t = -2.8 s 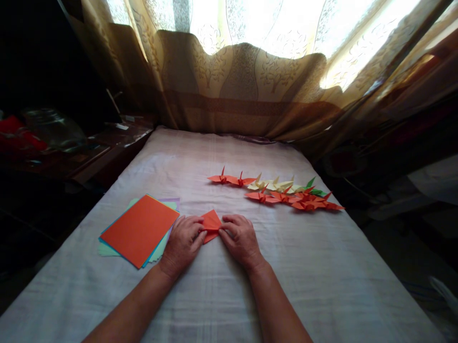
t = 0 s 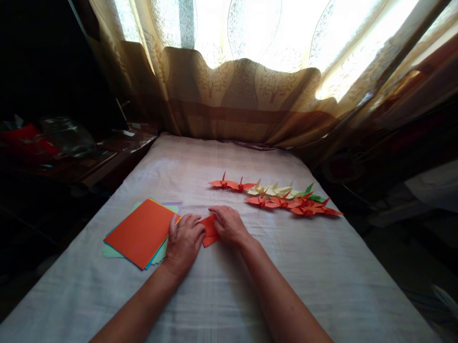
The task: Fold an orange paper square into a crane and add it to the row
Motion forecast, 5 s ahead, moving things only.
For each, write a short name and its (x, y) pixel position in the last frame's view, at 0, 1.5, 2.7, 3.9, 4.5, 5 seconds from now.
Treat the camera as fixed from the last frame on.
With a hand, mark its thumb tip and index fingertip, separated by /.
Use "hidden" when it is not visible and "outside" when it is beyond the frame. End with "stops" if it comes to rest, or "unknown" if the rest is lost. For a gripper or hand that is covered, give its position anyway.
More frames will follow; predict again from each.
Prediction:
partly folded orange paper: (209, 230) (215, 231) (216, 236) stops
left hand: (202, 232)/(205, 233) (209, 237)/(214, 231) (212, 243)/(212, 244) (212, 256)/(218, 241) (204, 267)/(215, 248) (208, 251)/(214, 249)
right hand: (218, 222)/(207, 212) (225, 230)/(217, 230) (223, 233)/(223, 235) (218, 232)/(224, 233) (223, 228)/(226, 230) (233, 223)/(227, 223)

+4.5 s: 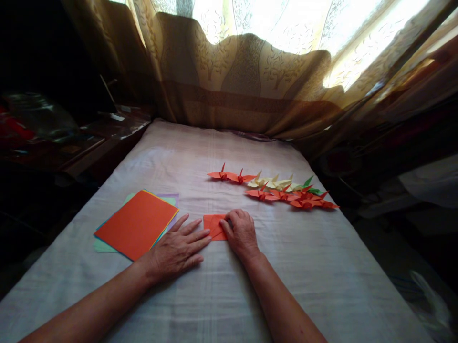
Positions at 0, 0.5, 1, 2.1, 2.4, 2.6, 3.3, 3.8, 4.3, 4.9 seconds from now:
partly folded orange paper: (215, 228) (217, 227) (217, 227) (216, 226) (222, 217) (217, 221) (213, 225) stops
left hand: (203, 260)/(214, 241) (207, 244)/(212, 242) (212, 243)/(215, 237) (203, 231)/(209, 228) (204, 229)/(207, 212) (207, 233)/(214, 222) (209, 238)/(207, 241) (210, 231)/(206, 237) (208, 231)/(205, 235) (204, 235)/(204, 235)
right hand: (222, 220)/(224, 222) (232, 215)/(226, 215) (236, 221)/(226, 215) (225, 227)/(221, 221) (232, 220)/(225, 220) (223, 226)/(219, 226) (220, 235)/(217, 235) (220, 227)/(223, 232) (223, 228)/(222, 230) (224, 228)/(221, 230)

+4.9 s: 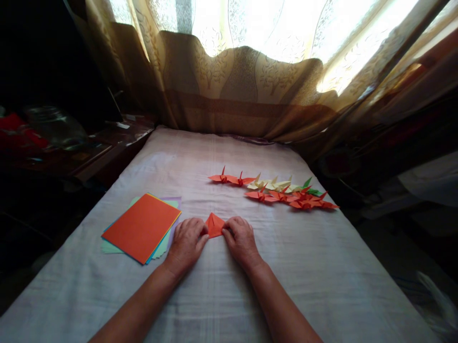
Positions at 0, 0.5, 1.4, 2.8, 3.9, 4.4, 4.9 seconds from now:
partly folded orange paper: (215, 226) (214, 227) (220, 234) (218, 224) (217, 227) stops
left hand: (206, 237)/(206, 237) (201, 236)/(207, 234) (206, 234)/(206, 220) (211, 227)/(209, 229) (209, 233)/(204, 237) (206, 233)/(203, 234) (202, 233)/(202, 235)
right hand: (225, 230)/(223, 232) (221, 240)/(218, 224) (231, 229)/(230, 228) (227, 229)/(224, 232) (225, 234)/(226, 239) (226, 234)/(225, 236) (217, 235)/(224, 233)

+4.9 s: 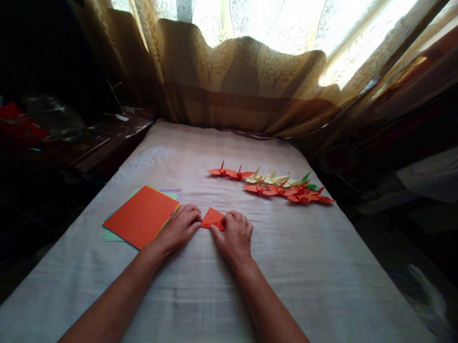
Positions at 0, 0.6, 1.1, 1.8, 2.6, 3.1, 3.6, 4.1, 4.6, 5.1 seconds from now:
left hand: (200, 224)/(200, 226) (202, 228)/(199, 231) (204, 227)/(200, 231) (197, 223)/(203, 221) (202, 217)/(208, 211) (201, 217)/(209, 217) (195, 220)/(207, 220) (212, 233)/(216, 231) (214, 223)/(211, 225) (214, 223)/(217, 220)
right hand: (215, 226)/(221, 224) (222, 226)/(221, 224) (222, 226)/(219, 223) (228, 226)/(225, 223) (216, 219)/(217, 222) (207, 234)/(212, 230) (205, 238)/(210, 231) (226, 231)/(220, 228) (229, 225)/(225, 226) (228, 226)/(224, 227)

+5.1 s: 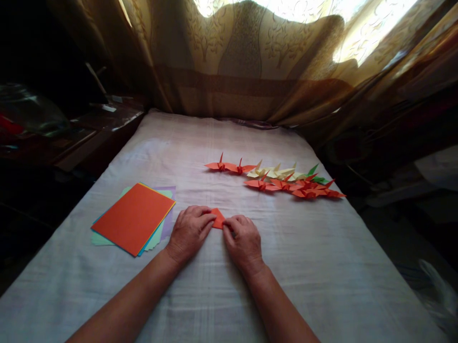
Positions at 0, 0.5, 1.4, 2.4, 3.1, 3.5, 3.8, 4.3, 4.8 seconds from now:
partly folded orange paper: (218, 218) (218, 218) (218, 220) (215, 224) (215, 225) (224, 227) (229, 233) (232, 231) (232, 227)
left hand: (212, 222)/(216, 219) (212, 220)/(216, 220) (209, 218)/(215, 218) (203, 226)/(214, 221) (207, 229)/(206, 226) (217, 231)/(213, 229) (222, 242)/(224, 237) (227, 246)/(225, 244) (224, 234)/(223, 236)
right hand: (227, 225)/(223, 226) (229, 223)/(229, 226) (233, 235)/(224, 222) (229, 227)/(222, 215) (213, 233)/(215, 231) (226, 232)/(219, 230) (234, 238)/(227, 229) (235, 243)/(231, 240) (238, 235)/(236, 233)

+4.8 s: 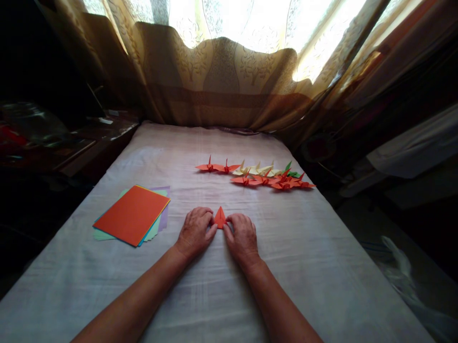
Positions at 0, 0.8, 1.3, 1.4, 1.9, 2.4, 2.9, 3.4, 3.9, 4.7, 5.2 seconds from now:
partly folded orange paper: (220, 218) (220, 219) (216, 219) (213, 219) (209, 219) (208, 218) (207, 220) (206, 226) (208, 223) stops
left hand: (214, 225)/(213, 226) (214, 227)/(215, 224) (209, 223)/(214, 218) (207, 220)/(213, 218) (205, 215)/(207, 218) (204, 212)/(203, 217) (203, 214)/(203, 204) (198, 219)/(200, 218) (200, 217)/(208, 208) (203, 228)/(208, 220) (199, 226)/(202, 214)
right hand: (226, 224)/(225, 223) (229, 226)/(224, 223) (229, 228)/(221, 212) (224, 228)/(218, 211) (209, 232)/(210, 208) (217, 218)/(217, 223) (218, 219)/(212, 209) (215, 220)/(219, 224) (222, 229)/(214, 226) (209, 237)/(210, 221) (217, 231)/(214, 227)

